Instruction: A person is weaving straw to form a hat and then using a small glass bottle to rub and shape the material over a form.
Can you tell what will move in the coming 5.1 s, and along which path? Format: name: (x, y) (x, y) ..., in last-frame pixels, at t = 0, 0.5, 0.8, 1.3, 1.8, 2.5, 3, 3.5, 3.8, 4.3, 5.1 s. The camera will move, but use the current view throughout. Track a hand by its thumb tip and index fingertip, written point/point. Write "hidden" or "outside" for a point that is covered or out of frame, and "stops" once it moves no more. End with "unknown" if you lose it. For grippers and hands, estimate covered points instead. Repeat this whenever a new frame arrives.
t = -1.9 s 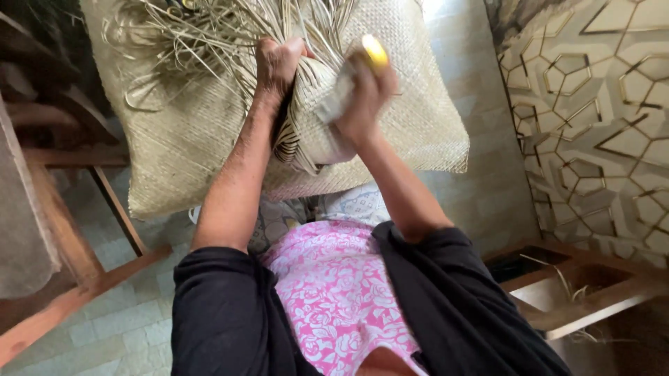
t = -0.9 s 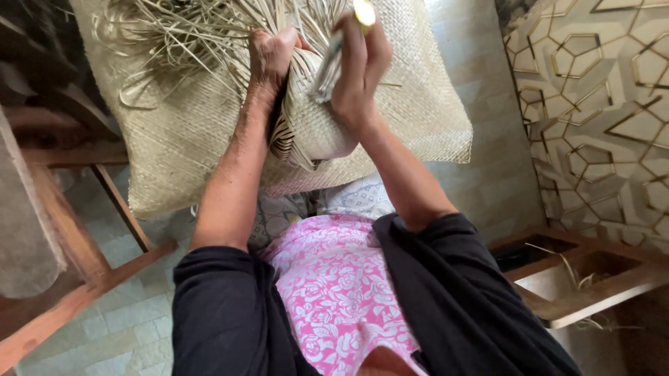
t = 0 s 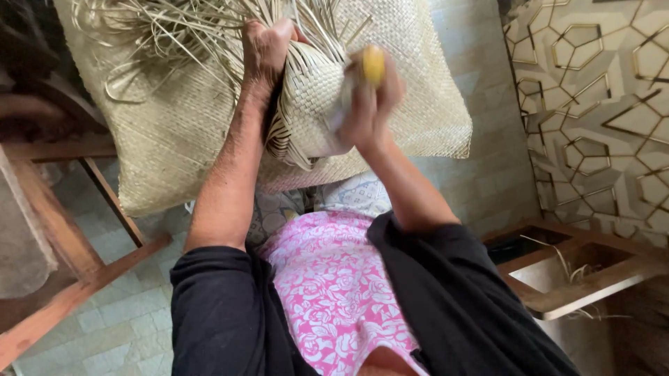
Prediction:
small glass bottle with gold cap: (354, 96) (357, 107) (365, 99) (361, 88) (348, 58) (375, 121) (381, 105) (384, 89) (341, 33) (322, 45) (333, 167)
left hand: (302, 44)/(300, 46) (304, 38)/(299, 45) (292, 30)/(296, 49) (297, 34)/(299, 49) (291, 34)/(294, 53) (293, 34)/(296, 50) (295, 38)/(302, 47) (296, 39)/(299, 49) (298, 36)/(298, 49) (297, 33)/(296, 49) (293, 27)/(291, 47)
right hand: (352, 76)/(362, 69) (363, 84)/(361, 75) (381, 71)/(364, 77) (379, 59)/(360, 57) (367, 35)/(346, 40) (397, 108)/(374, 94) (398, 72)/(384, 69) (399, 50)/(386, 55) outside/(359, 2) (353, 5)/(341, 28) (338, 169)/(336, 144)

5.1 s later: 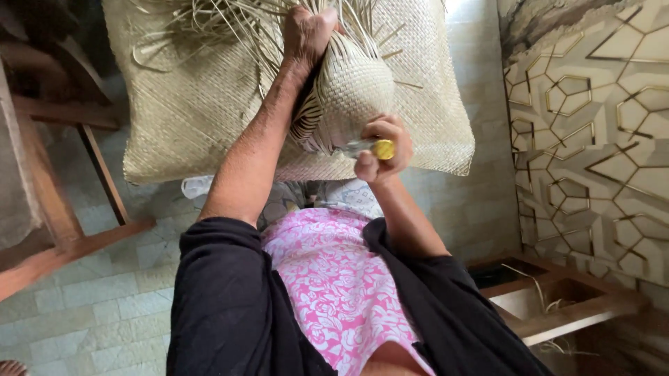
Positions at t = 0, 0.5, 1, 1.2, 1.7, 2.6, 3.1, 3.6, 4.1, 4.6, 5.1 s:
small glass bottle with gold cap: (363, 148) (356, 151) (351, 159) (342, 87) (340, 78) (355, 131) (363, 126) (367, 131) (375, 132) (380, 125) (383, 124)
partly woven straw hat on form: (345, 94) (343, 92) (343, 92) (334, 82) (331, 92) (343, 94) stops
left hand: (333, 22)/(329, 40) (327, 17)/(312, 29) (329, 11)/(316, 26) (325, 15)/(316, 23) (327, 16)/(322, 29) (324, 18)/(317, 34) (326, 13)/(321, 34) (325, 9)/(317, 35) (325, 19)/(319, 37) stops
right hand: (369, 150)/(367, 128) (355, 153)/(353, 132) (350, 164)/(352, 138) (358, 83)/(352, 89) (352, 67)/(343, 61) (360, 118)/(355, 107) (368, 120)/(361, 109) (374, 124)/(364, 117) (387, 121)/(376, 106) (393, 116)/(385, 103) (392, 99)/(391, 103)

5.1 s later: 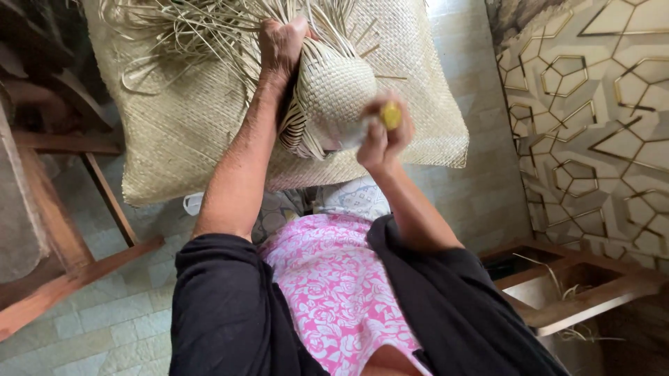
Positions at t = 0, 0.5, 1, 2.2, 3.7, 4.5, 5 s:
small glass bottle with gold cap: (367, 125) (367, 107) (361, 92) (349, 141) (352, 129) (339, 69) (352, 99)
right hand: (374, 101)/(372, 105) (371, 86)/(365, 80) (374, 61)/(361, 66) (354, 143)/(348, 123) (359, 123)/(367, 105) (341, 51)/(338, 45) (365, 84)/(376, 68)

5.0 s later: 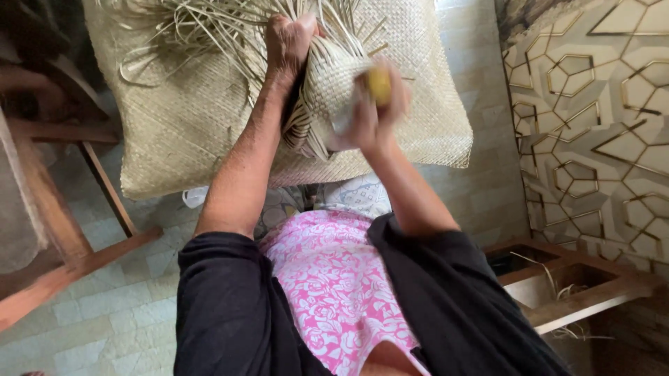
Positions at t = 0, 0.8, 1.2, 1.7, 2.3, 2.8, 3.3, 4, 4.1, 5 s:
small glass bottle with gold cap: (356, 102) (357, 85) (330, 52) (336, 56) (335, 44) (337, 53) (355, 57) (355, 50) (380, 105) (342, 35)
right hand: (370, 88)/(382, 72) (363, 57)/(367, 52) (344, 28)/(340, 19) (347, 35)/(342, 26) (348, 13)/(343, 19) (351, 31)/(350, 17) (366, 47)/(360, 34) (369, 28)/(356, 26) (387, 72)/(379, 68) (343, 20)/(347, 3)

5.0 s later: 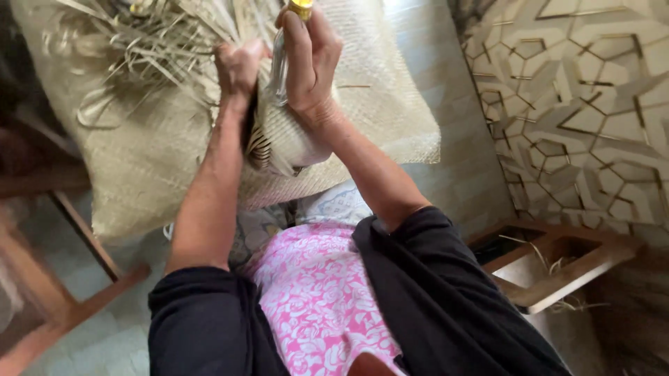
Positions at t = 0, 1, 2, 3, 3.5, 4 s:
small glass bottle with gold cap: (285, 54) (312, 63) (317, 55) (307, 79) (304, 116) (300, 137)
partly woven straw hat on form: (290, 120) (294, 116) (292, 114) (288, 110) (291, 107) (296, 103)
left hand: (261, 44)/(261, 52) (267, 44)/(267, 62) (268, 46)/(273, 62) (262, 43)/(262, 54) (265, 41)/(264, 53) (262, 30)/(261, 47)
right hand: (283, 40)/(285, 23) (321, 35)/(308, 32) (331, 21)/(325, 44) (318, 52)/(308, 58) (310, 103)/(317, 79) (302, 124)/(297, 110)

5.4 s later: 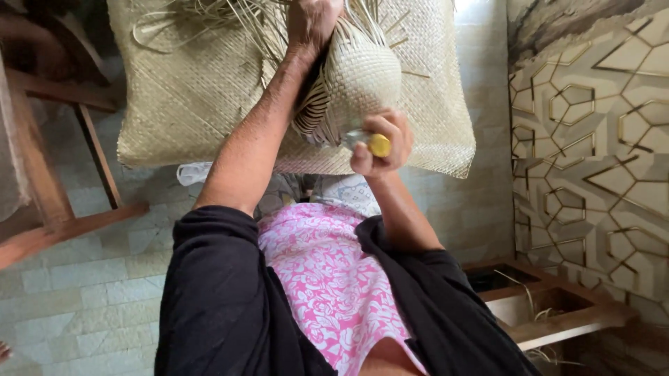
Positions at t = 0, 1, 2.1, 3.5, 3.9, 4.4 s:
small glass bottle with gold cap: (365, 142) (360, 133) (347, 104) (368, 134) (375, 111) (362, 116)
right hand: (355, 147)/(365, 119) (363, 138)/(363, 112) (346, 101)/(351, 83) (377, 136)/(372, 114) (367, 93)/(365, 87) (364, 108)/(359, 92)

